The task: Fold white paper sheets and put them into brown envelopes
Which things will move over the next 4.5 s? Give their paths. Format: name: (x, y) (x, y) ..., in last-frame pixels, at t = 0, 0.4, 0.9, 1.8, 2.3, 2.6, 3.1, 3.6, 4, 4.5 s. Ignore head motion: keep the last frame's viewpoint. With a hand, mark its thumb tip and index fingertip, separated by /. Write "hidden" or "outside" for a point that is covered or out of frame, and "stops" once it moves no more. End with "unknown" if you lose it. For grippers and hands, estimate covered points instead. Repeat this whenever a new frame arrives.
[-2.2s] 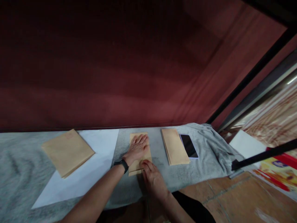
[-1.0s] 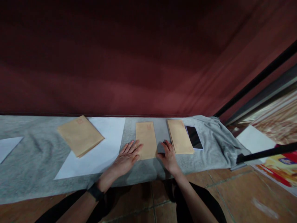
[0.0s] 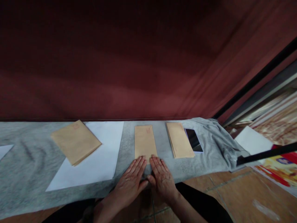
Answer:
brown envelope: (145, 143) (146, 144) (146, 144) (152, 140) (147, 144) stops
left hand: (146, 181)/(148, 162) (146, 182)/(143, 163) (138, 163)/(139, 150) (151, 155)/(143, 144) (144, 157)/(137, 145) (139, 156)/(140, 149) (154, 138)/(154, 131) (154, 146)/(156, 138) (155, 168)/(158, 156) (154, 186)/(153, 163)
right hand: (149, 176)/(150, 160) (153, 175)/(156, 159) (149, 174)/(148, 160) (154, 158)/(154, 161) (153, 166)/(151, 155) (150, 172)/(149, 158) (150, 172)/(149, 159) (159, 168)/(152, 160) (161, 170)/(154, 160) (162, 169)/(156, 161)

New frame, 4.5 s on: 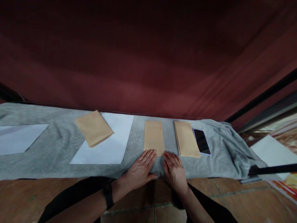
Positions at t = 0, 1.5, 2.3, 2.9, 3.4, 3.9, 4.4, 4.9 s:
brown envelope: (154, 138) (153, 128) (154, 140) (154, 141) (155, 140) (155, 143) (155, 141) (155, 140)
left hand: (157, 177)/(158, 156) (149, 146)/(151, 146) unknown
right hand: (166, 163)/(161, 154) (163, 146)/(161, 143) (160, 154)/(160, 155) (164, 157)/(164, 148) (145, 173)/(148, 159) (148, 171)/(147, 159) (160, 169)/(157, 159) (156, 164)/(156, 156)

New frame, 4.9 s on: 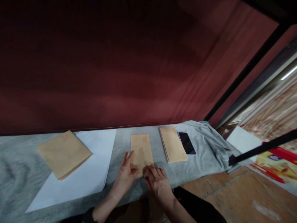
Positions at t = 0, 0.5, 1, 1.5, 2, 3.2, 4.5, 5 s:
brown envelope: (142, 153) (147, 144) (171, 144) (174, 144) stops
white paper sheet: (87, 166) (87, 166) (87, 166) (87, 166) (87, 166) (87, 166) (93, 168) (99, 167)
left hand: (136, 169)/(133, 153) (143, 159)/(145, 152) (146, 164)/(147, 161) (145, 164)/(146, 162) (146, 165)/(147, 164) (132, 165)/(136, 160) (132, 168)/(132, 160) (104, 163)/(104, 159)
right hand: (146, 179)/(145, 170) (159, 163)/(155, 157) (171, 157)/(173, 163) (175, 156)/(177, 161) (175, 155)/(175, 161) (167, 163)/(167, 165) (144, 165)/(143, 166) (129, 166)/(129, 168)

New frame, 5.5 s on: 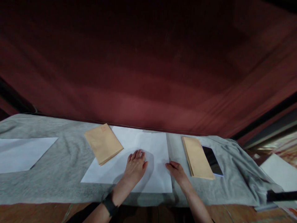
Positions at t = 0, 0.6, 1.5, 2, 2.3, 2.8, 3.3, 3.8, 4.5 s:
white paper sheet: (148, 161) (161, 160) (162, 159) (161, 159) (161, 158) (161, 159) stops
left hand: (145, 162)/(145, 154) (153, 169)/(154, 161) (158, 156)/(161, 147) (155, 149)/(154, 141) (153, 148)/(155, 141) (154, 149)/(152, 140) (159, 160)/(158, 149) (158, 165)/(158, 153) (156, 163)/(153, 152)
right hand: (166, 165)/(169, 172) (177, 167)/(177, 172) (162, 155)/(160, 146) (163, 148)/(163, 142) (157, 142)/(157, 136) (169, 146)/(171, 140) (164, 164)/(168, 153) (165, 167)/(168, 156) (166, 168)/(170, 157)

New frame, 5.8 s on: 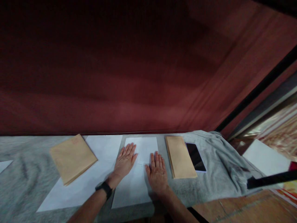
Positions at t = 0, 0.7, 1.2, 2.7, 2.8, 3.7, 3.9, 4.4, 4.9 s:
white paper sheet: (140, 168) (140, 168) (140, 167) (141, 160) (141, 161) (140, 165) (141, 165) (141, 164) (143, 164)
left hand: (136, 155)/(135, 146) (141, 203)/(144, 179) (124, 208)/(139, 187) (124, 168)/(125, 163) (123, 168)/(123, 156) (137, 167)/(140, 156) (138, 167)/(142, 155) (135, 163)/(132, 152) (133, 164)/(129, 153)
right hand: (147, 166)/(152, 155) (148, 172)/(151, 159) (151, 178)/(153, 165) (160, 168)/(159, 161) unknown

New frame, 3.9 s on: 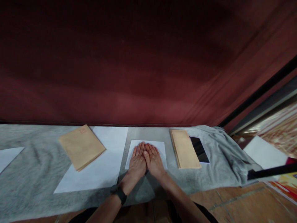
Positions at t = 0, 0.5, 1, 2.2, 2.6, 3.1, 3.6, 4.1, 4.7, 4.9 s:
white paper sheet: (147, 155) (147, 155) (149, 155) (148, 156) (147, 155) (149, 155) (149, 156) (148, 155) (151, 148) (156, 142)
left hand: (144, 157)/(147, 147) (141, 153)/(138, 143) (139, 154)/(135, 144) (133, 153)/(132, 156) (136, 150)/(135, 144) (151, 155)/(146, 145) (146, 157)/(145, 146) (133, 149)/(129, 142) (139, 142)/(142, 140) (142, 144)/(142, 142)
right hand: (146, 153)/(145, 145) (151, 152)/(154, 143) (157, 154)/(162, 144) (148, 162)/(148, 151) (147, 159)/(148, 150) (154, 153)/(153, 144) (157, 155)/(161, 145) (141, 173)/(144, 158) (152, 153)/(149, 149) (168, 143)/(161, 139)

